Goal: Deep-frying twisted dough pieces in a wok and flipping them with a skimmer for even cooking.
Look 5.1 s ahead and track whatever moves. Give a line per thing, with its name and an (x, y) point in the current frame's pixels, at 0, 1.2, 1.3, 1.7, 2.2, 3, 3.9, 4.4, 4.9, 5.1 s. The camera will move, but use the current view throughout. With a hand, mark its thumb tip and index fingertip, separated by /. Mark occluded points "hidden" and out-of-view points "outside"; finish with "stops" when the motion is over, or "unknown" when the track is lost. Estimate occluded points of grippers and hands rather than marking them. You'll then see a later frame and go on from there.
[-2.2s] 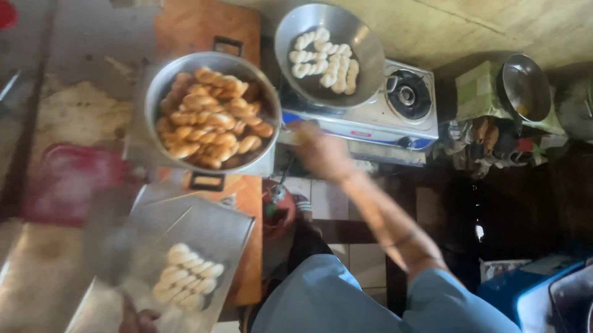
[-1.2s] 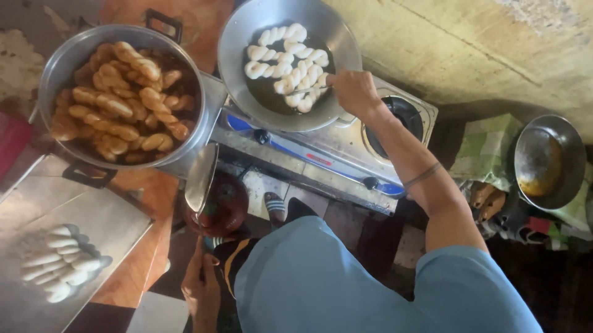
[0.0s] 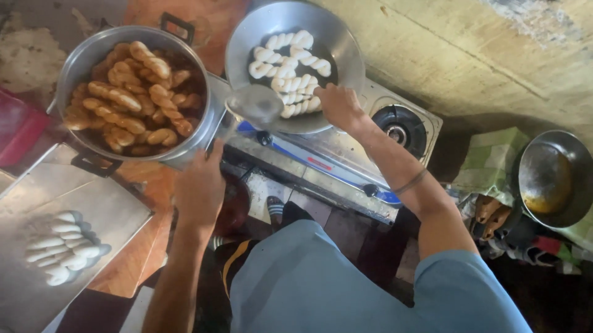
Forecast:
metal mesh skimmer: (252, 105) (270, 102) (266, 97) (269, 96) (274, 101) (270, 94) (229, 121) (217, 147) (214, 158) (213, 160)
metal knife with yellow handle: (309, 94) (311, 93) (311, 94) (312, 95) (317, 91) (322, 76) (330, 58) hidden hidden hidden
twisted dough piece: (297, 95) (297, 95) (297, 95) (306, 89) (309, 88) (309, 89) (304, 94) stops
twisted dough piece: (302, 107) (302, 107) (302, 107) (302, 107) (317, 100) stops
left hand: (213, 168)/(222, 145) (248, 124)/(245, 129) (244, 113)/(236, 124) (244, 135)/(244, 119) (246, 140)/(245, 126) (245, 133)/(244, 117) (194, 194)/(196, 166) (188, 222)/(188, 196) (187, 228)/(191, 208) (188, 231)/(189, 211)
right hand: (329, 102)/(321, 102) (332, 103)/(322, 99) (334, 100)/(325, 99) (330, 100)/(323, 99) (340, 96)/(334, 98) (357, 77)/(344, 81) (345, 45)/(338, 56) (349, 45)/(344, 57) (333, 53)/(338, 63) (335, 51)/(338, 60)

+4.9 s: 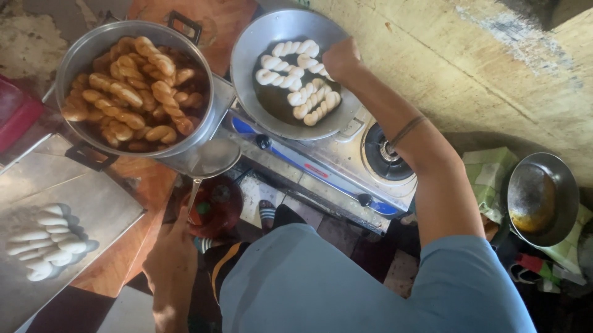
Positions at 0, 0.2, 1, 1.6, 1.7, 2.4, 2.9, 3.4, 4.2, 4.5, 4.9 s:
metal mesh skimmer: (213, 158) (212, 161) (208, 169) (205, 175) (204, 175) (202, 176) (201, 177) (199, 180) (205, 178) (201, 182) (200, 183)
metal knife with yellow handle: hidden hidden hidden (323, 82) (323, 80) (338, 63) (336, 67) (334, 71) (336, 87) (332, 83) (331, 83)
left hand: (181, 228)/(186, 208) (183, 231)/(184, 210) (178, 235)/(181, 216) (176, 241)/(180, 221) (177, 241)/(180, 221) (176, 244)/(178, 222) (178, 245)/(178, 226) (175, 247)/(176, 229) (180, 240)/(180, 225) (181, 245)/(179, 229) (178, 249)/(178, 232)
right hand: (337, 63)/(341, 74) (339, 61)/(341, 70) (348, 61)/(346, 73) (336, 75)/(340, 81) (351, 63)/(346, 73) (355, 60)/(349, 69) (346, 63)/(344, 71) (362, 54)/(358, 69) (362, 73)/(360, 84) (353, 67)/(353, 73) (348, 61)/(351, 70)

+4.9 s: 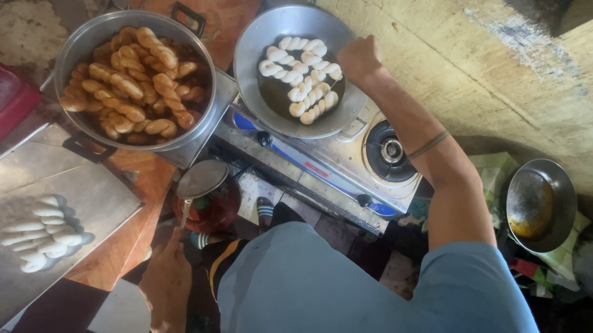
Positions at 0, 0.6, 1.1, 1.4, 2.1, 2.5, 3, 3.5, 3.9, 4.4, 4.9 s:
metal knife with yellow handle: (335, 82) (333, 87) (338, 83) (342, 79) (338, 82) (340, 79) (343, 76) (345, 73) (336, 96) stops
right hand: (353, 61)/(356, 70) (348, 76)/(347, 76) (360, 63)/(356, 69) (363, 65)/(362, 72) (358, 71)/(358, 81) (369, 68)/(370, 71) (352, 72)/(349, 79) (360, 73)/(358, 70) (360, 74)/(362, 84) (351, 80)/(354, 92) (354, 79)/(344, 90)

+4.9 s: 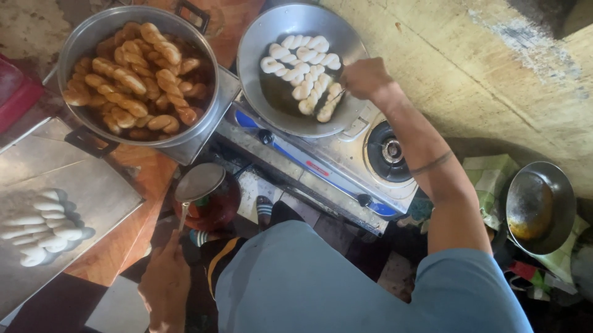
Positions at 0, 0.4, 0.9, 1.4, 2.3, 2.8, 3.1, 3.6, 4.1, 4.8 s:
metal knife with yellow handle: (337, 96) (336, 87) (337, 96) (336, 90) (335, 89) (329, 105) (329, 105) (331, 106) (335, 103) (329, 109)
twisted dough piece: (315, 94) (315, 94) (315, 94) (315, 94) (303, 97) (305, 104) stops
twisted dough piece: (330, 103) (329, 102) (329, 103) (324, 107) (317, 111) stops
right hand: (356, 79)/(345, 89) (356, 81)/(358, 89) (352, 88)/(344, 94) (344, 89)/(342, 93) (351, 86)/(346, 88) (348, 104)/(348, 107) (348, 104)/(346, 106) (348, 103)/(345, 105) (353, 101)/(346, 102) (351, 109)/(343, 111)

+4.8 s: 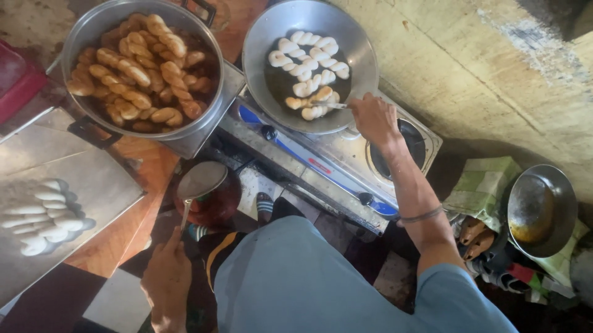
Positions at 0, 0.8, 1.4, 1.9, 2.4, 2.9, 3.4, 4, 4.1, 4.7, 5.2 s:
metal mesh skimmer: (202, 180) (201, 180) (199, 183) (196, 184) (197, 185) (196, 184) (197, 187) (222, 183) (229, 184) (248, 185) (249, 184)
metal knife with yellow handle: (333, 105) (346, 82) (338, 80) (335, 72) (329, 81) (323, 89) (351, 81) (346, 83) (343, 74) (354, 63) (350, 67)
left hand: (178, 244)/(178, 228) (177, 245)/(177, 229) (178, 248)/(176, 232) (175, 248)/(175, 231) (182, 246)/(188, 216) (182, 249)/(182, 229) (169, 244)/(174, 229) (201, 239)/(203, 226) (211, 239)/(212, 228) (235, 240)/(234, 228) (238, 240)/(233, 229)
right hand: (354, 106)/(347, 108) (366, 83)/(363, 90) (363, 83)/(358, 88) (347, 74)/(339, 73) (349, 98)/(346, 95) (339, 100)/(340, 101) (367, 86)/(362, 82) (364, 91)/(355, 89) (369, 86)/(359, 86) (376, 73)/(367, 70) (382, 83)/(367, 75)

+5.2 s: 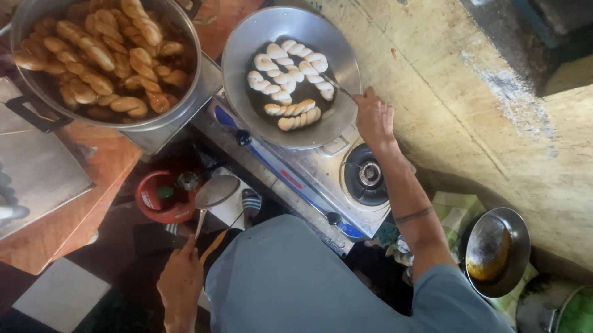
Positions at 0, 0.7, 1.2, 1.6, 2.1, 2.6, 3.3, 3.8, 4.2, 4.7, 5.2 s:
metal mesh skimmer: (216, 191) (216, 195) (211, 187) (293, 93) (308, 89) (313, 89) (294, 54) (297, 49) (290, 48) (294, 54) (300, 48)
metal knife with yellow handle: (337, 87) (327, 100) (340, 87) (348, 80) (341, 91) (347, 90) (342, 55) (338, 58) (332, 62) (338, 77) (342, 66)
twisted dough piece: (305, 53) (305, 53) (305, 53) (305, 53) (305, 53) (305, 53) (305, 53) (313, 62) (314, 59) (316, 59) (318, 56)
twisted dough piece: (318, 80) (315, 85) (317, 86) (317, 86) (321, 84) (327, 81) (332, 82) stops
left hand: (193, 251)/(191, 237) (194, 253)/(193, 239) (187, 256)/(186, 238) (242, 143)/(251, 123) (270, 113)/(274, 100) (275, 115)/(279, 104) (256, 83)/(259, 83) (261, 79)/(266, 79) (255, 74)/(258, 78) (261, 77)/(259, 81) (267, 71)/(266, 71)
right hand: (367, 108)/(353, 98) (352, 121)/(338, 108) (372, 105)/(360, 96) (366, 87)/(365, 87) (362, 94)/(360, 100) (364, 100)/(362, 104) (363, 57)/(360, 68) (357, 59)/(361, 68) (354, 64)/(349, 73) (338, 90)/(337, 92) (351, 80)/(348, 82)

